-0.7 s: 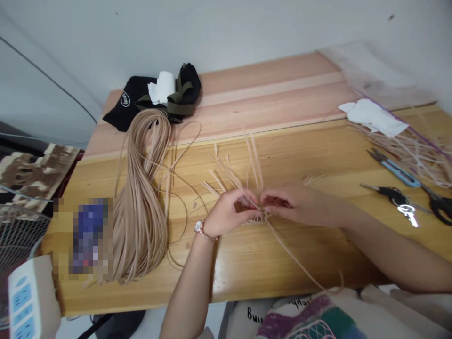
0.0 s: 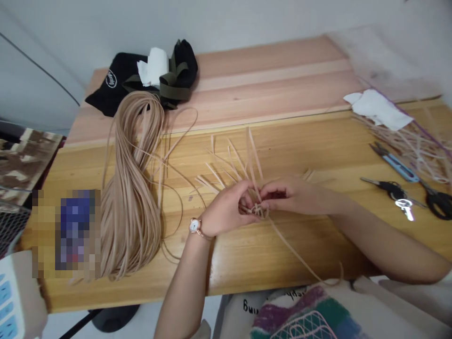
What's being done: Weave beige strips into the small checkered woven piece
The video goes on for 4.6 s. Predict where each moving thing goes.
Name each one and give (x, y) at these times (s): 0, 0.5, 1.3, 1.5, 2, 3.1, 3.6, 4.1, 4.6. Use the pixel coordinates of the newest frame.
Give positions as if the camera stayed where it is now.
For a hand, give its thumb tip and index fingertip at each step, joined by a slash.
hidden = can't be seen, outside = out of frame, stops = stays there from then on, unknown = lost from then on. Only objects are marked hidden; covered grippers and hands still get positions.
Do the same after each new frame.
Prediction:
beige weaving strip: (256, 162) (260, 160) (262, 159) (263, 157) (261, 157) (258, 159) (263, 158) (257, 155) (258, 160)
left hand: (261, 221)/(258, 195) (263, 217)/(258, 204) (262, 217)/(257, 207) (261, 216)/(256, 207) (261, 217)/(256, 209) (262, 210)/(258, 203) (260, 204)/(259, 201) (263, 192)/(258, 197) (253, 184)/(252, 190)
right hand: (262, 206)/(261, 209) (263, 205)/(266, 209) (262, 207)/(267, 207) (263, 207)/(267, 207) (265, 202)/(269, 207) (264, 205)/(267, 206) (263, 203)/(267, 202) (260, 202)/(266, 204) (258, 198)/(260, 199)

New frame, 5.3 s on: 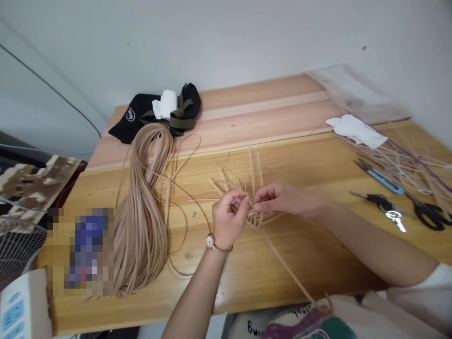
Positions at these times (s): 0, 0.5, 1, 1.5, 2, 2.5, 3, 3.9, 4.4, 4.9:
small checkered woven piece: (254, 217) (252, 217) (252, 217) (250, 215) (255, 215) (256, 216) (256, 219) (258, 227) (257, 225) (255, 218)
beige weaving strip: (249, 202) (247, 201) (247, 202) (245, 200) (249, 204) (245, 225) (243, 219) (258, 171) (255, 165) (248, 161)
left hand: (248, 198)/(248, 198) (244, 196)/(242, 196) (243, 195)/(242, 196) (240, 193)/(238, 194) (244, 199)/(245, 195) (244, 201)/(248, 198) (247, 203)/(252, 199) (246, 207)/(250, 215) (248, 206)/(249, 205) (252, 206)/(250, 195)
right hand: (252, 212)/(256, 211) (253, 209)/(254, 210) (256, 212)/(252, 210) (258, 206)/(248, 206) (271, 209)/(262, 210) (262, 213)/(252, 214) (255, 222)/(254, 223) (258, 218)/(253, 214) (257, 225)/(258, 217) (254, 216)/(258, 208)

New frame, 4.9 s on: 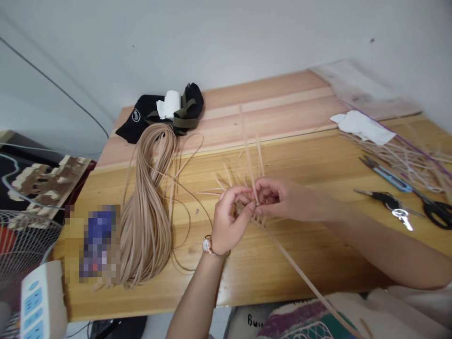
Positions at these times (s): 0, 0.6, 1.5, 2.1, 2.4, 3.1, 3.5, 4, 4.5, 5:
small checkered woven piece: (256, 215) (260, 210) (263, 214) (263, 214) (263, 212) (264, 213) (264, 213) (263, 215) (261, 218) (245, 213)
beige weaving strip: (249, 158) (264, 150) (257, 156) (259, 159) (264, 154) (258, 160) (259, 160) (245, 165) (240, 175) (247, 158)
left hand: (253, 203)/(251, 192) (253, 204)/(254, 203) (265, 221)/(259, 213) (265, 222)/(260, 214) (263, 218)/(261, 207) (265, 220)/(260, 214) (265, 219)/(258, 214) (262, 207)/(256, 203) (256, 201)/(252, 203) (269, 219)/(250, 206)
right hand: (255, 213)/(259, 204) (256, 200)/(258, 201) (264, 204)/(262, 203) (266, 211)/(263, 204) (267, 209)/(265, 202) (266, 208)/(261, 201) (262, 204)/(265, 205) (259, 206)/(259, 199) (257, 210)/(247, 195) (255, 199)/(251, 189)

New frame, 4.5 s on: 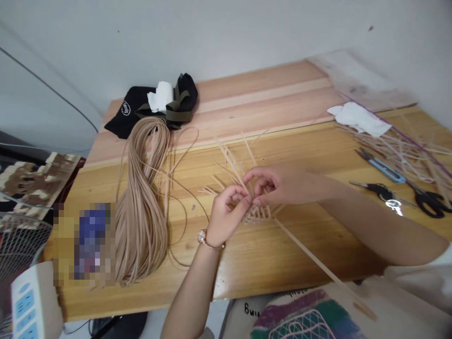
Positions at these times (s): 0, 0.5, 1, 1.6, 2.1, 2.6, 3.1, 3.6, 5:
small checkered woven piece: (258, 212) (242, 208) (240, 211) (239, 213) (243, 222) (244, 224) (247, 222) (247, 219) (256, 212)
beige weaving strip: (236, 169) (243, 150) (240, 150) (246, 163) (237, 172) (243, 173) (247, 160) (252, 148) (260, 141)
left hand: (253, 196)/(248, 197) (267, 213)/(247, 200) (257, 209)/(245, 204) (257, 206)/(248, 207) (234, 208)/(244, 210) (234, 207)/(247, 210) (242, 205)/(243, 208) (241, 204)/(242, 210) (280, 232)/(256, 207)
right hand: (254, 204)/(244, 189) (252, 193)/(248, 183) (252, 200)/(248, 187) (250, 203)/(251, 199) (244, 215)/(249, 203) (245, 220)/(250, 206) (245, 219)/(252, 205) (249, 205)/(253, 205) (256, 195)/(259, 191)

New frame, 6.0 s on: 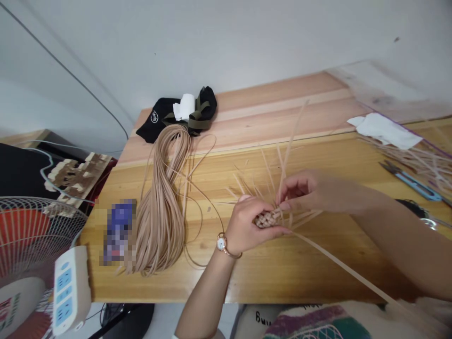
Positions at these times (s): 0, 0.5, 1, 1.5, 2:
beige weaving strip: (289, 151) (312, 159) (314, 155) (309, 132) (313, 128)
right hand: (280, 212)/(279, 207) (279, 209)/(279, 206) (279, 207)/(280, 203) (276, 204)/(276, 200) (273, 202)/(275, 201)

